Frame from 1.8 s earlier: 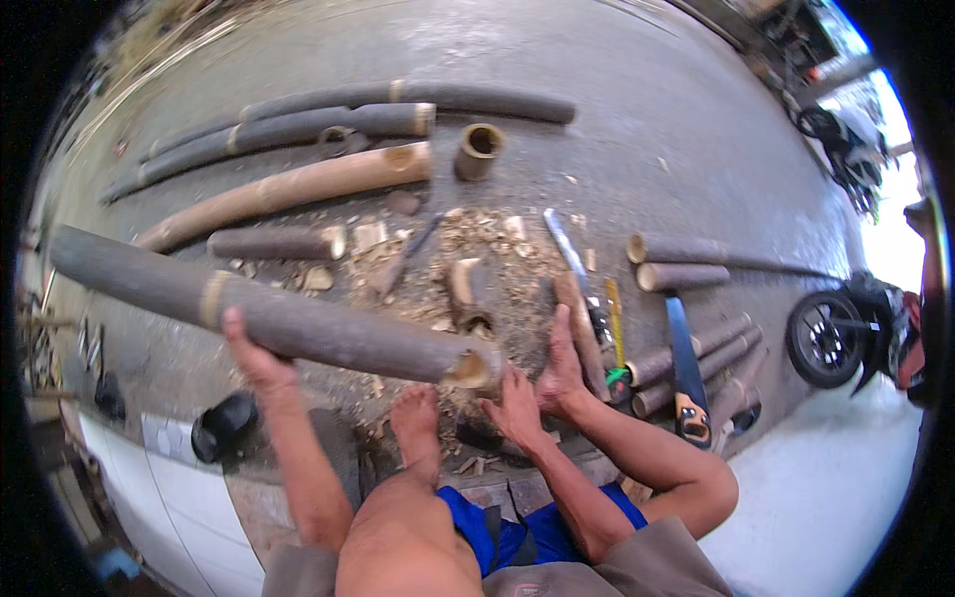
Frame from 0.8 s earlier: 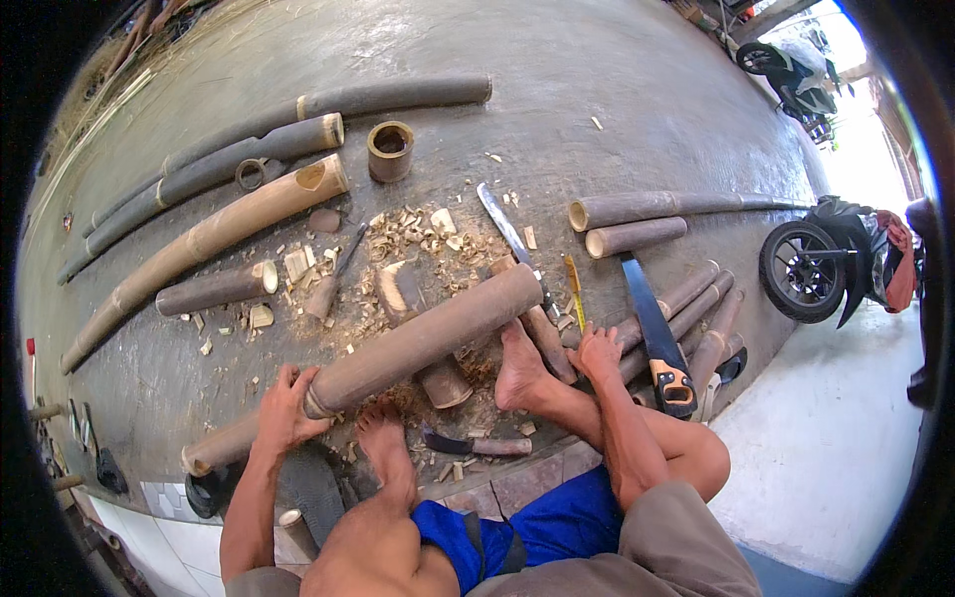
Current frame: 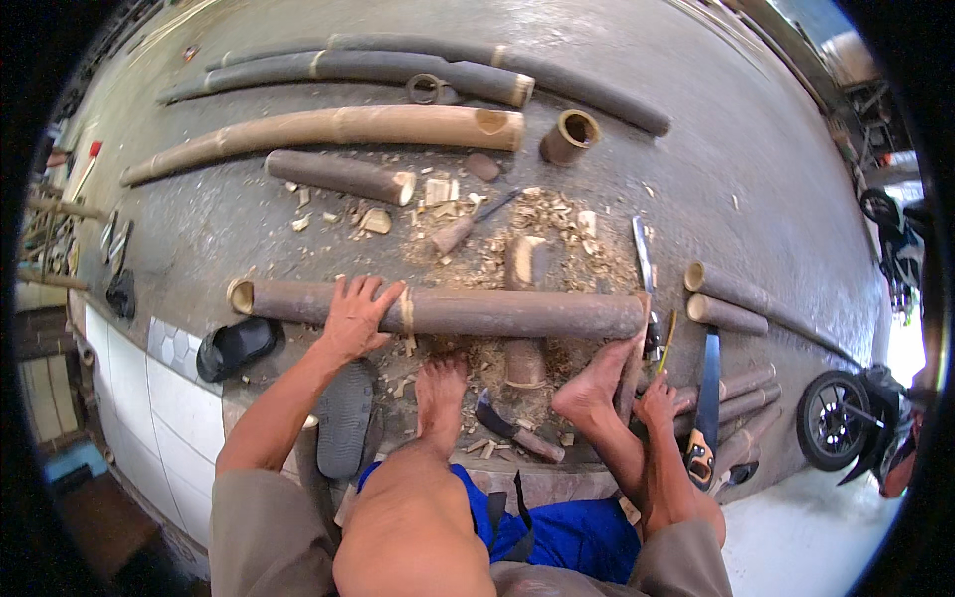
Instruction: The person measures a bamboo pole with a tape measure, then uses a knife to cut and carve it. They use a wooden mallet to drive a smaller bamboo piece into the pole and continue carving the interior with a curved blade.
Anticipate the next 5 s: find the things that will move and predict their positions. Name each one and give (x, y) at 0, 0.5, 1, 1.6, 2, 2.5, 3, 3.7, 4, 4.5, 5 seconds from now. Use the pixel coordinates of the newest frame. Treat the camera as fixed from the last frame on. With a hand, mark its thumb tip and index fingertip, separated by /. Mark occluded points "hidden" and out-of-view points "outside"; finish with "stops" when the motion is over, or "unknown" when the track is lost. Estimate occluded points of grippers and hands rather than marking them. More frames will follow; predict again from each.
green and black tape measure: (645, 399) (644, 403) (644, 404) (679, 374) (510, 387) (508, 373) (523, 354) (590, 338) (588, 327) stops
left hand: (384, 338)/(398, 285) (379, 341)/(399, 287) (386, 349)/(403, 294) (397, 348)/(413, 293) (419, 326)/(402, 282) (288, 316)/(279, 314) (277, 314)/(270, 313) (273, 311)/(264, 309) (270, 310)/(247, 308) (499, 328)/(485, 295) (498, 327)/(483, 301)
right hand: (630, 389)/(652, 371) (638, 392)/(671, 375) (627, 411)/(652, 370) (673, 357)/(674, 342) (523, 379)/(511, 331) (522, 384)/(505, 329) (536, 370)/(509, 321) (591, 361)/(566, 318) (582, 361)/(562, 318) stops

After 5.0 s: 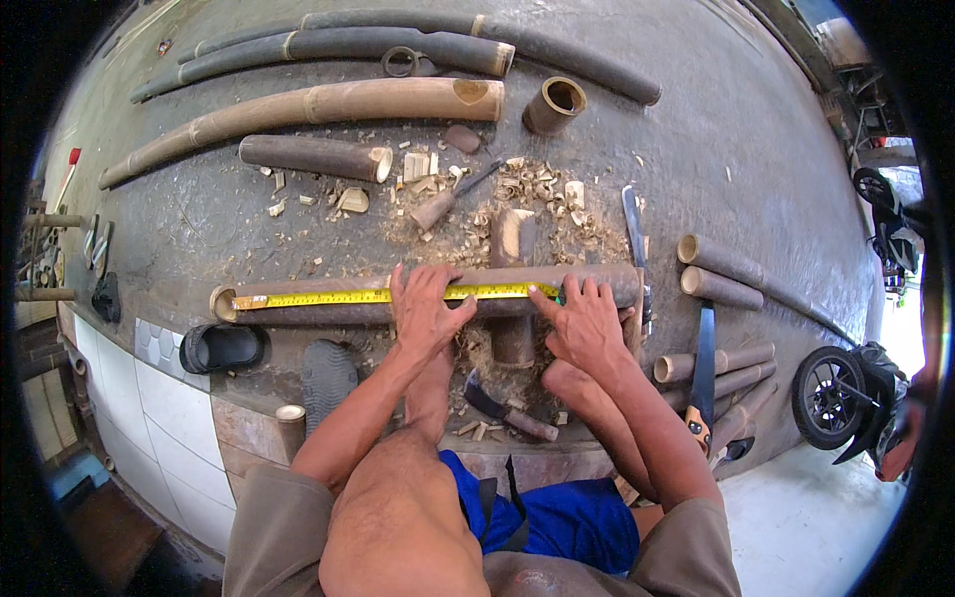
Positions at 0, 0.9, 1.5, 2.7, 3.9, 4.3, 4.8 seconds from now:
thick brown bamboo pole with a notched end: (424, 296) (424, 296) (436, 294) (448, 289) (436, 289) stops
green and black tape measure: (564, 298) (512, 283) (616, 282) (640, 384) stops
curved knife with a wooden handle: (507, 413) (507, 413) (507, 413) (508, 413) (510, 390) (503, 343) (544, 343)
left hand: (472, 301)/(455, 274) (465, 300)/(441, 241) (466, 303)/(437, 249) (487, 302)/(456, 270) stops
right hand: (558, 335)/(538, 290) (503, 306)/(495, 254) (603, 296)/(615, 246) (497, 413)/(512, 401) (495, 386)/(504, 381) (489, 349)/(499, 350) (516, 357)/(539, 340)

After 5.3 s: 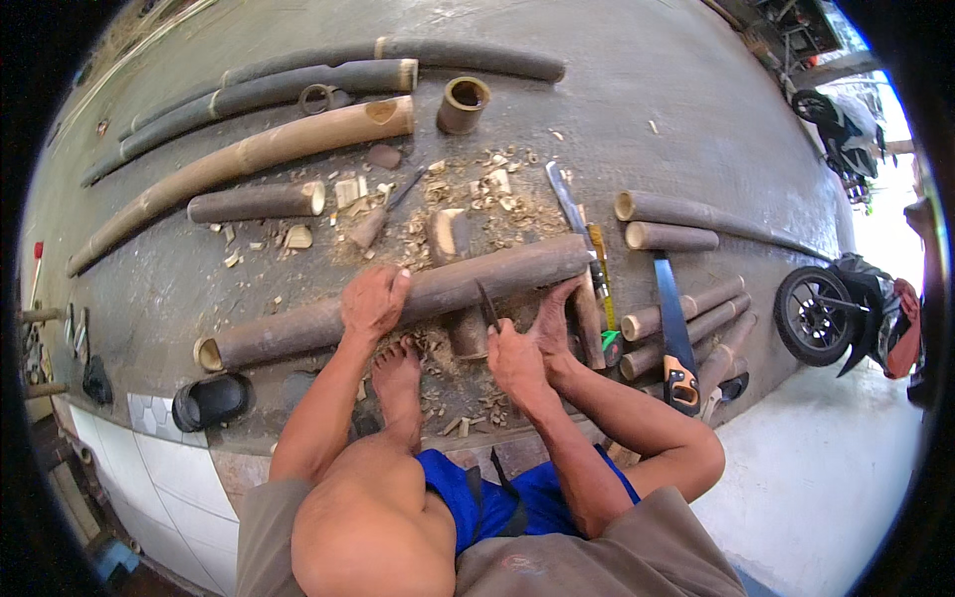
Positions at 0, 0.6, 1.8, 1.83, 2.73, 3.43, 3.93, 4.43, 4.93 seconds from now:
thick brown bamboo pole with a notched end: (397, 301) (396, 301) (379, 304) (377, 306) (381, 299) (387, 300) (383, 303) (377, 305) (376, 308)
curved knife with a wooden handle: (498, 328) (501, 358) (483, 395) (483, 395) (476, 384) (463, 337) (455, 332) (466, 359) (477, 384)
left hand: (404, 275)/(395, 278) (425, 317)/(407, 273) (413, 324)/(409, 269) (412, 324)/(408, 269) (421, 322)/(411, 275) (432, 288)/(413, 269) (433, 288)/(414, 270) (346, 246)/(339, 222) (296, 210)/(290, 173)
right hand: (489, 329)/(500, 331) (493, 360)/(500, 356) (585, 322)/(602, 313) (586, 321)/(603, 312) (482, 382)/(478, 375) (457, 333)/(459, 327) (448, 332)/(455, 330) (444, 349)/(457, 319) (441, 319)/(417, 270)

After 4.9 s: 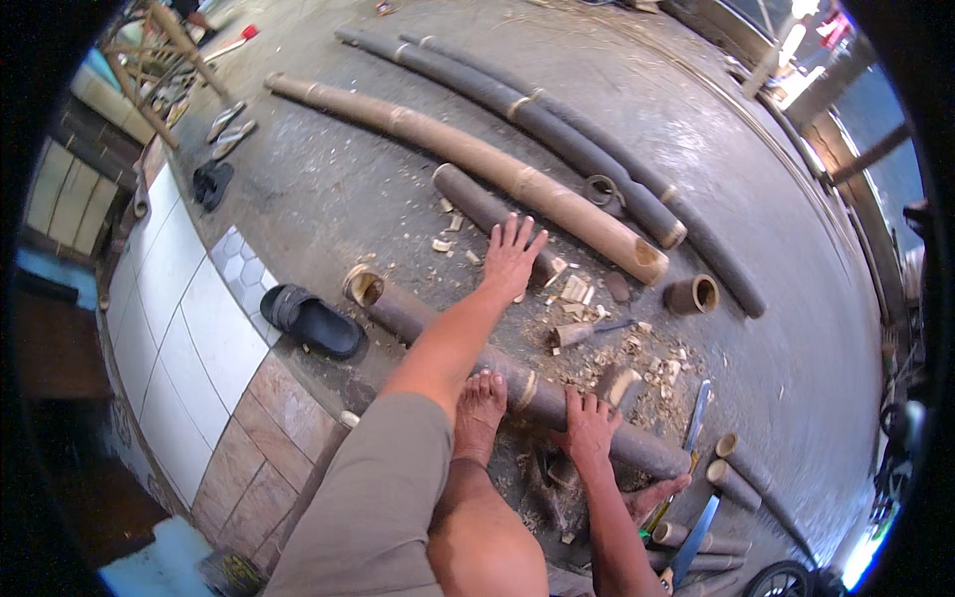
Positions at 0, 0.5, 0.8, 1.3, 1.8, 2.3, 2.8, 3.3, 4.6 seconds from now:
thick brown bamboo pole with a notched end: (522, 388) (521, 389) (535, 362) (551, 352) (538, 376) (526, 379) (535, 387) (545, 390) (548, 395)
curved knife with a wooden handle: (549, 496) (549, 496) (549, 496) (549, 496) (549, 496) (549, 496) (549, 496) (544, 483) (531, 490)
short dark bamboo piece: (492, 219) (419, 197) (342, 256) (405, 305) (393, 288) (390, 285) (415, 308) stops
left hand: (522, 260)/(543, 229) (461, 217)/(456, 165) (375, 211)/(343, 196) (417, 320)/(383, 274) (377, 341)/(357, 301) (373, 335)/(355, 294) (454, 348)/(449, 282) (537, 424)/(580, 384) (534, 419)/(572, 383)
right hand: (556, 434)/(573, 388) (552, 434)/(571, 390) (575, 422)/(599, 382) (588, 418)/(617, 378) (574, 433)/(597, 390) (569, 437)/(587, 389) (556, 433)/(582, 390) (540, 465)/(576, 468) (640, 487)/(646, 490)

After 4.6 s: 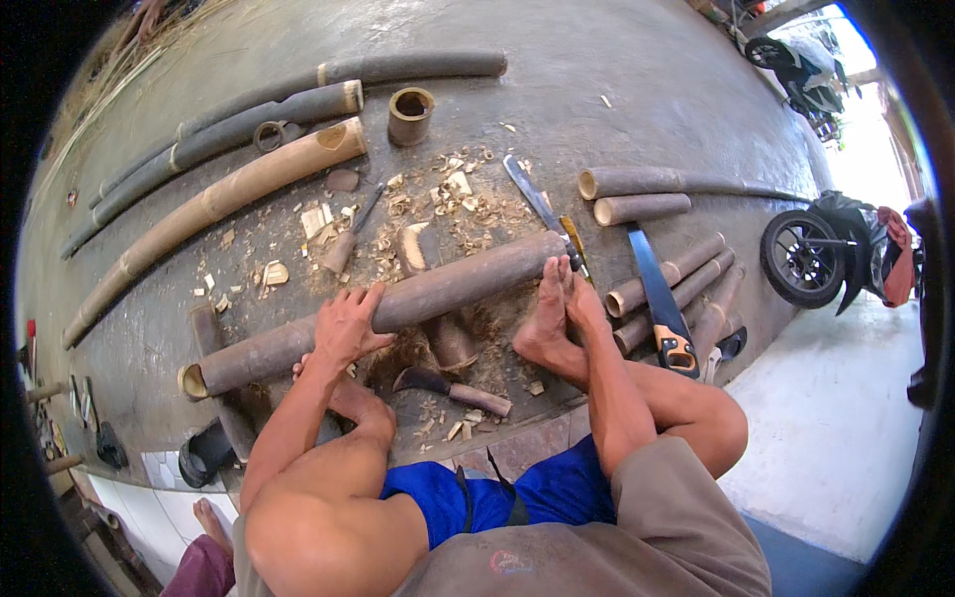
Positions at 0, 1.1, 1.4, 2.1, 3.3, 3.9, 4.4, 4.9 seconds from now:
slim grey bamboo pole: (304, 505) (304, 505) (304, 505) (304, 505) (304, 505) (304, 505) (341, 546) (112, 440)
left hand: (388, 342)/(381, 286) (384, 344)/(381, 284) (340, 367)/(354, 300) (388, 332)/(383, 284) (254, 432)/(214, 415) (268, 456)/(240, 443) (367, 538)/(339, 540) (109, 403)/(103, 384)
right hand: (558, 288)/(569, 284) (479, 276)/(485, 260) (474, 272)/(480, 259) (478, 270)/(483, 257) (478, 269)/(483, 258) (427, 242)/(436, 264) (470, 302)/(477, 324) (425, 325)/(432, 335)

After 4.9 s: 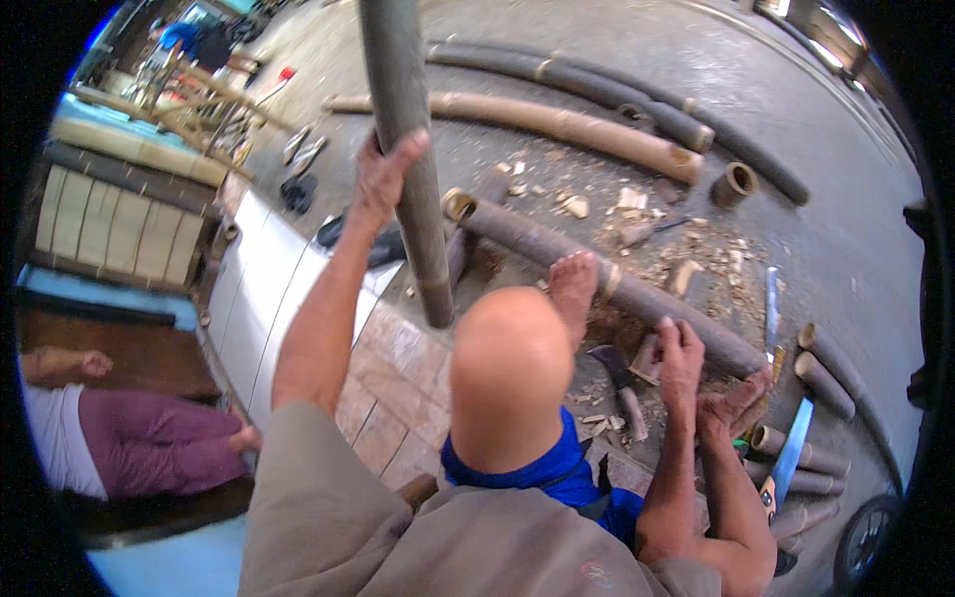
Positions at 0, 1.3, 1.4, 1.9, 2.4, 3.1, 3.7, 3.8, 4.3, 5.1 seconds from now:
curved knife with a wooden handle: (624, 390) (624, 390) (623, 389) (618, 389) (615, 389) (663, 420) (675, 369) (664, 388) (649, 424) (691, 431)
slim grey bamboo pole: (409, 157) (674, 252) (669, 270) (699, 249) (711, 167) (754, 240) (747, 241) (748, 241) (721, 202) (550, 179)
left hand: (424, 143)/(413, 134) (666, 269)/(684, 303) (671, 274)/(682, 304) (703, 300)/(691, 296) (740, 198)/(719, 164) (764, 287)/(747, 239) (756, 291)/(737, 237) (756, 291)/(737, 237) (731, 243)/(705, 212) (574, 171)/(532, 172)
right hand: (665, 321)/(660, 333) (629, 383)/(652, 371) (633, 382)/(640, 368) (638, 376)/(648, 365) (607, 405)/(626, 397) (665, 406)/(669, 407) (672, 363)/(671, 372) (665, 377)/(664, 385) (651, 410)/(651, 417) (689, 440)/(694, 422)

